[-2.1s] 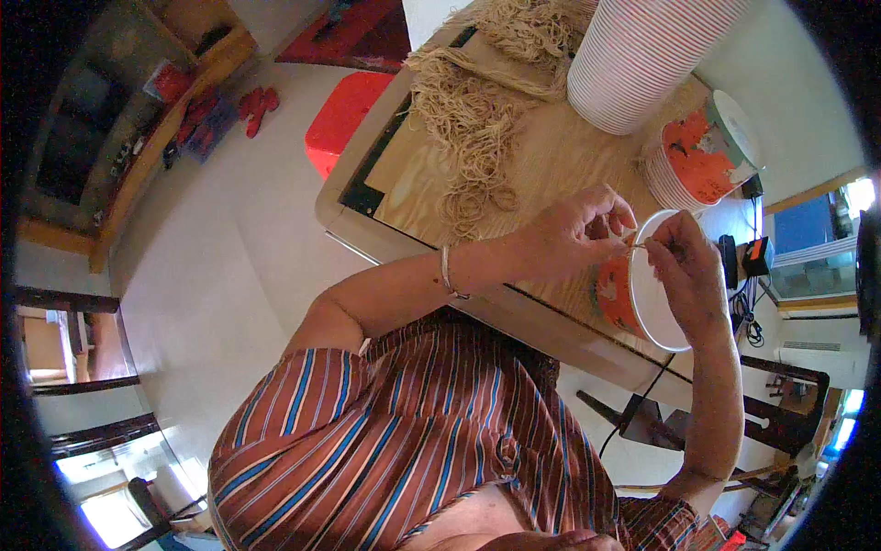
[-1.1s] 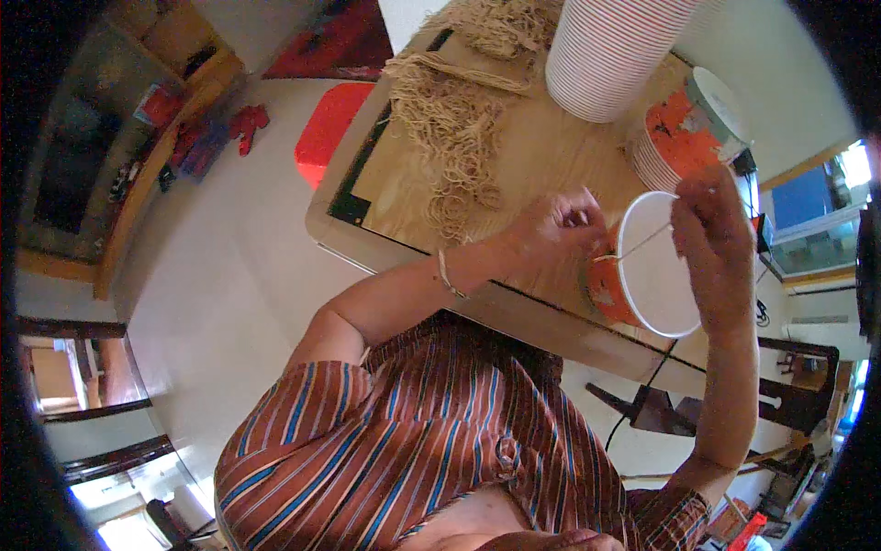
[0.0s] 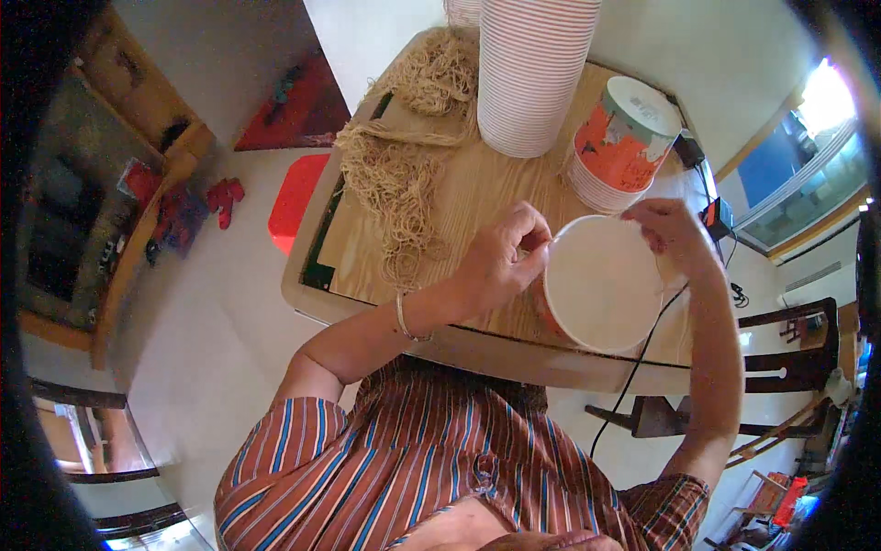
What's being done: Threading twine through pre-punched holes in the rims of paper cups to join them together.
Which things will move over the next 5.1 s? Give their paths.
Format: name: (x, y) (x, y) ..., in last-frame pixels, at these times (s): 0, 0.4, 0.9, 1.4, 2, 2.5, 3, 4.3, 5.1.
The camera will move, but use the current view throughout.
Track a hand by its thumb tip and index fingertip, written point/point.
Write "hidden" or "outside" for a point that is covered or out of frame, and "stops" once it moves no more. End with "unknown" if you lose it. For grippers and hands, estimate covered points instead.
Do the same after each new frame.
orange paper cup: (600, 284) (591, 306) (585, 319) (660, 236) (694, 45) (660, 81) (643, 103) (630, 120) (628, 128)
piece of tan twine: (592, 220) (534, 269) (648, 336) hidden hidden hidden hidden hidden hidden
left hand: (547, 250)/(540, 244) (526, 241)/(529, 235) (542, 288)/(537, 277) (620, 199)/(609, 179) (637, 79)/(643, 68) (607, 117)/(616, 106) (591, 139)/(594, 131) (569, 158)/(581, 148) (567, 161)/(575, 154)
right hand: (633, 216)/(626, 221) (635, 250)/(621, 245) (644, 313)/(650, 322) (712, 247)/(710, 230) (710, 106)/(711, 99) (683, 136)/(687, 124) (680, 154)/(683, 138) (671, 171)/(670, 160) (669, 175)/(670, 165)

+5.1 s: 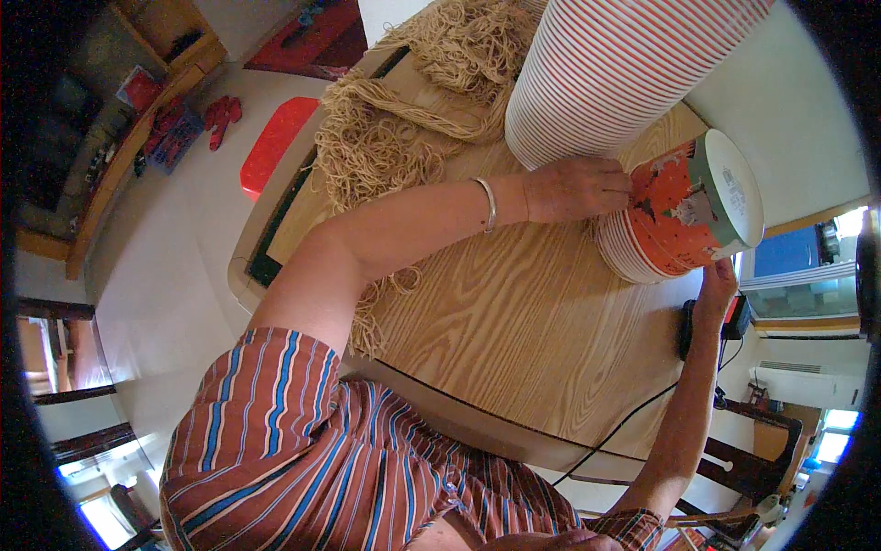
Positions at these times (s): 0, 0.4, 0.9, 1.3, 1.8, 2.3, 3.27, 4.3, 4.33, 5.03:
orange paper cup: hidden hidden hidden hidden hidden hidden hidden (459, 195) (466, 190) (463, 217)
orange paper cup: hidden hidden hidden hidden hidden hidden hidden (491, 271) (492, 268) (572, 180)
left hand: (608, 209)/(621, 203) (601, 204)/(616, 199) (582, 195)/(592, 187) (547, 235)/(548, 225) (372, 224)/(376, 203) outside unknown
right hand: (708, 252)/(712, 239) (704, 253)/(708, 240) (701, 280)/(700, 272) (622, 292)/(623, 277) (505, 311)/(512, 309) (563, 274)/(568, 257) unknown

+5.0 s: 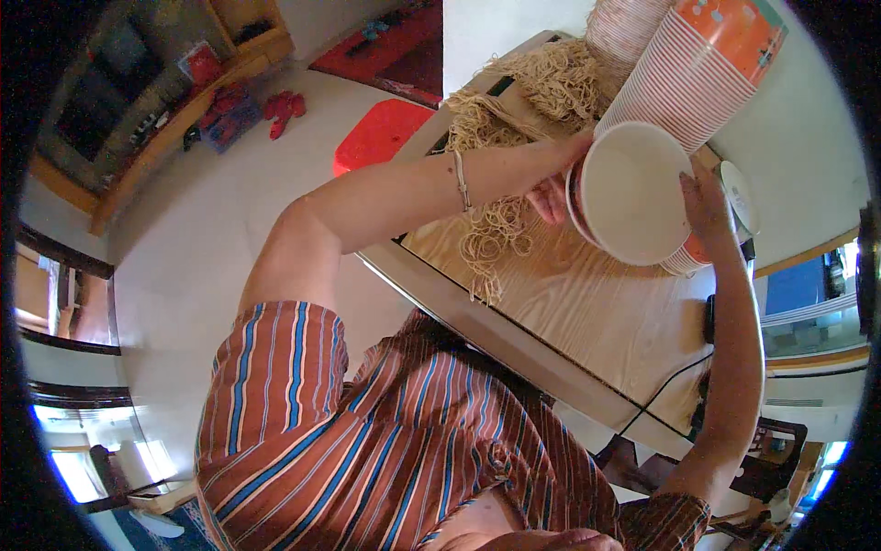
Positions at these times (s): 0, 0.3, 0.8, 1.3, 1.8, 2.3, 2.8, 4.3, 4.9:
orange paper cup: (578, 200) (601, 225) (574, 210) (600, 184) (620, 177) stops
orange paper cup: (637, 191) (637, 169) (675, 195) (613, 317) (617, 297) stops
piece of tan twine: hidden hidden hidden hidden hidden hidden (500, 235) (684, 266) (654, 286)
left hand: (594, 133)/(592, 189) (591, 135)/(574, 162) (574, 174)/(566, 141) (575, 205)/(593, 187) (483, 225)/(486, 217) (486, 248)/(492, 236) (489, 230)/(489, 220) (662, 252)/(657, 242) (652, 278)/(648, 268)
right hand: (684, 174)/(684, 156) (695, 188)/(700, 161) (735, 186)/(729, 179) (662, 303)/(666, 314) (668, 290)/(671, 304) (606, 338)/(610, 340) (525, 345)/(535, 345) (719, 282)/(721, 275) (645, 291)/(669, 244)

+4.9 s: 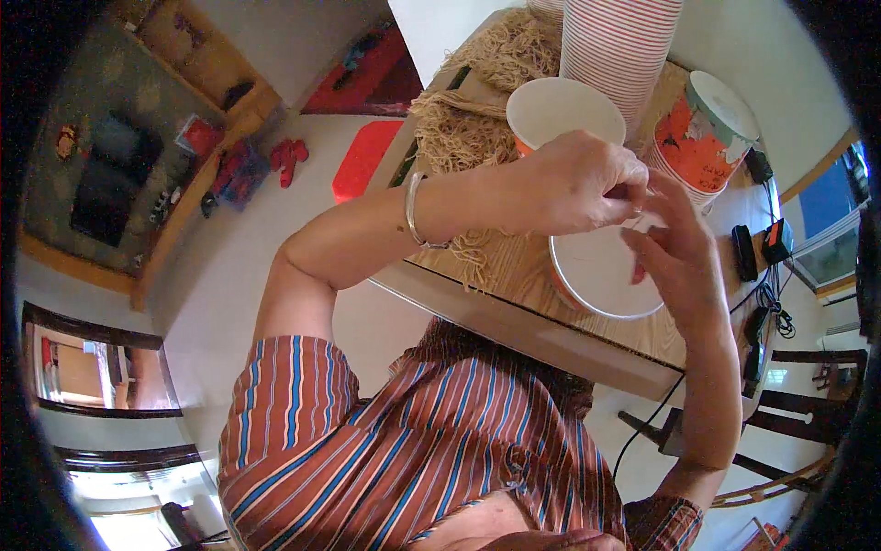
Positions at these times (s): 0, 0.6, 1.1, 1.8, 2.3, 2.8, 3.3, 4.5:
piece of tan twine: (637, 225) (613, 233) (600, 243) (633, 208) (594, 242) (595, 263) (589, 258) (585, 250)
left hand: (630, 216)/(623, 206) (615, 177)/(606, 185) (631, 209)/(614, 220) (557, 149)/(550, 161) (588, 171)/(574, 172) (609, 193)/(590, 188) (596, 202)/(589, 204) (569, 202)/(573, 193)
right hand: (629, 233)/(643, 174) (627, 218)/(629, 222) (625, 225)/(622, 223) (708, 259)/(706, 264) (627, 236)/(625, 233) (602, 214)/(606, 195) (613, 212)/(615, 207) (601, 221)/(602, 229)

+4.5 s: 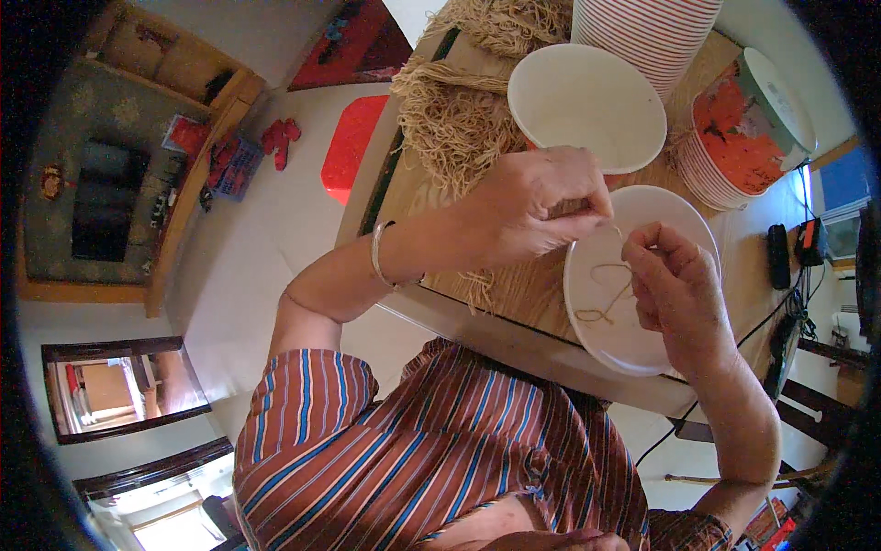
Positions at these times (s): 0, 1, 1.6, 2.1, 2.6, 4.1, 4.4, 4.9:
orange paper cup: (636, 281) (640, 282) (640, 284) (643, 287) (644, 288) (644, 288) (648, 285) (646, 307)
piece of tan twine: (608, 287) (597, 281) (596, 283) (597, 285) (597, 287) (641, 220) (626, 244) (621, 300)
left hand: (591, 222)/(596, 213) (571, 227)/(585, 208) (574, 227)/(588, 212) (576, 230)/(582, 221) (573, 232)/(578, 226) (657, 226)/(657, 211) (649, 225)/(657, 209) (609, 299)/(616, 285)
right hand: (630, 248)/(631, 256) (611, 243)/(613, 253) (608, 243)/(608, 252) (605, 239)/(607, 246) (605, 238)/(599, 250) (623, 272)/(619, 237) (624, 244)/(636, 236) (628, 235)/(632, 263)

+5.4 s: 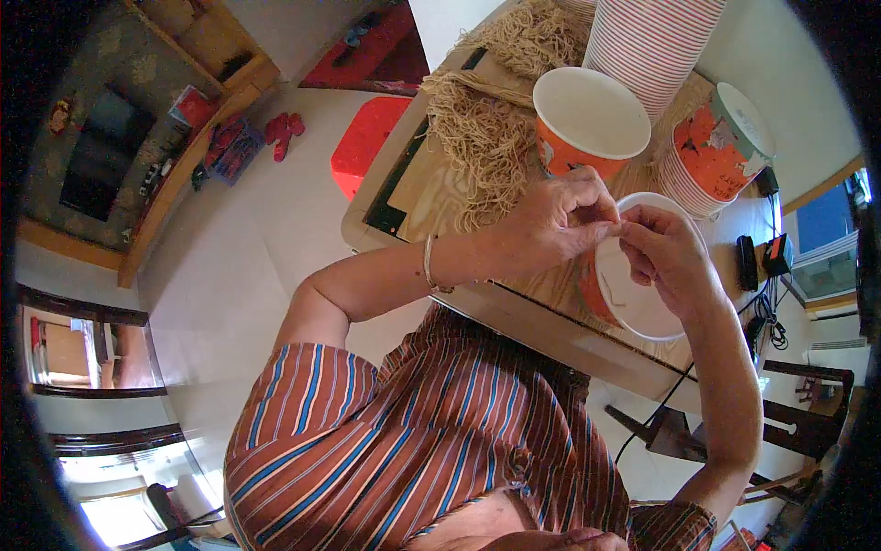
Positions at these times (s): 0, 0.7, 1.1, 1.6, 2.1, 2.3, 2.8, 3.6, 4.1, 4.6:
piece of tan twine: (615, 241) (616, 228) (617, 226) (624, 229) (621, 229) (621, 229) (620, 224) (617, 223) (621, 231) (621, 217)
left hand: (611, 237)/(609, 227) (612, 221)/(610, 212) (615, 222)/(612, 214) (615, 236)/(614, 225) (613, 229)/(614, 217) (614, 225)/(614, 216) (613, 217)/(613, 219) (618, 229)/(612, 209) (612, 228)/(610, 212) (615, 208)/(615, 216)
right hand: (623, 221)/(623, 240) (624, 227)/(629, 223) (626, 223)/(630, 215) (625, 219)/(628, 222) (632, 214)/(628, 225) (637, 214)/(631, 223) (633, 224)/(637, 210) (631, 225)/(634, 226) (632, 219)/(629, 227) (631, 219)/(636, 207)

